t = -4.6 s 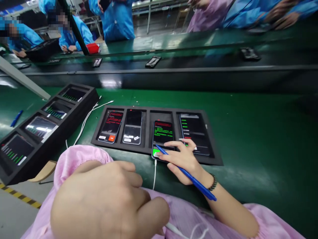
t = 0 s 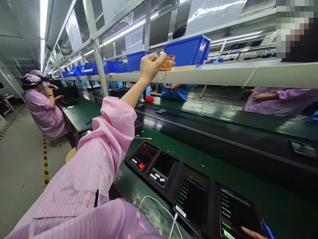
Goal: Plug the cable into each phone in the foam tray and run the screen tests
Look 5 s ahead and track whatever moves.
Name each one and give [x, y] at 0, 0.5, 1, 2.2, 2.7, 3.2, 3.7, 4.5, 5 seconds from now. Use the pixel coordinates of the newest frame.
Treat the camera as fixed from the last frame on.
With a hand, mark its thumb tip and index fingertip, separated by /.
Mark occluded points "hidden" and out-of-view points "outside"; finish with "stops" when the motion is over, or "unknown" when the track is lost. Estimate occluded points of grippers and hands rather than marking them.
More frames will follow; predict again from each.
long blue stylus: hidden outside outside outside [225, 235] [215, 228] outside outside outside
white earphone cable: [161, 207] [161, 207] outside outside outside outside outside outside outside
left hand: [164, 55]/[151, 65] [167, 22]/[157, 41] outside/[131, 217] [128, 224]/[127, 233] [170, 218]/[159, 224] [170, 216]/[165, 224] [173, 214]/[171, 221] [178, 221]/[175, 225] [179, 221]/[175, 227]

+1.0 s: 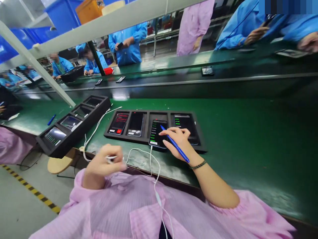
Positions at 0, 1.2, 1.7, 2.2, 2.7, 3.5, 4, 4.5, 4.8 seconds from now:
long blue stylus: [175, 144] [187, 143] [178, 138] [173, 139] [183, 140] [192, 143] [188, 146] [190, 146] [193, 147]
white earphone cable: [155, 174] [142, 176] [149, 174] [153, 175] [152, 176] [152, 183] stops
left hand: [130, 165]/[115, 166] [114, 170]/[120, 178] [148, 150]/[144, 159] [149, 150]/[148, 157] [150, 148]/[151, 153] [154, 150]/[154, 154] stops
right hand: [164, 139]/[159, 136] [175, 131]/[171, 129] [171, 131]/[167, 126] [165, 133]/[160, 129] [172, 131]/[165, 132] [167, 135]/[170, 145] [163, 138]/[170, 150] [164, 138]/[171, 150] [167, 138]/[171, 148]

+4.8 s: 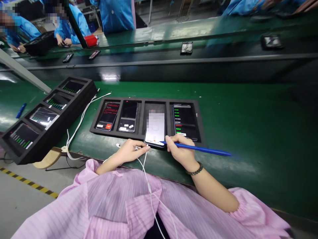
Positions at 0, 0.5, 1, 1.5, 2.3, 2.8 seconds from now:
long blue stylus: [196, 148] [182, 154] [194, 158] [174, 149] [175, 143] [199, 151]
left hand: [149, 148]/[148, 152] [149, 147]/[148, 151] [149, 147]/[148, 150] [147, 146]/[145, 152] [149, 146]/[147, 151] [146, 152]/[144, 161]
right hand: [165, 136]/[169, 147] [165, 140]/[157, 136] [177, 142]/[167, 137] [159, 139]/[155, 135] [161, 134]/[157, 128] [184, 136]/[182, 134]

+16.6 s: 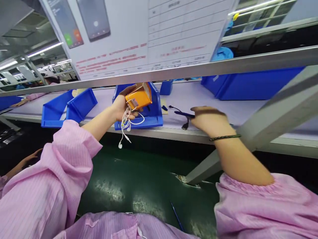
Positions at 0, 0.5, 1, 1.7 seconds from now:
orange box with white earphones attached: [139, 98] [133, 101] [130, 102] [120, 104]
blue pen with short black cable: [185, 116] [180, 107] [174, 94] [145, 135]

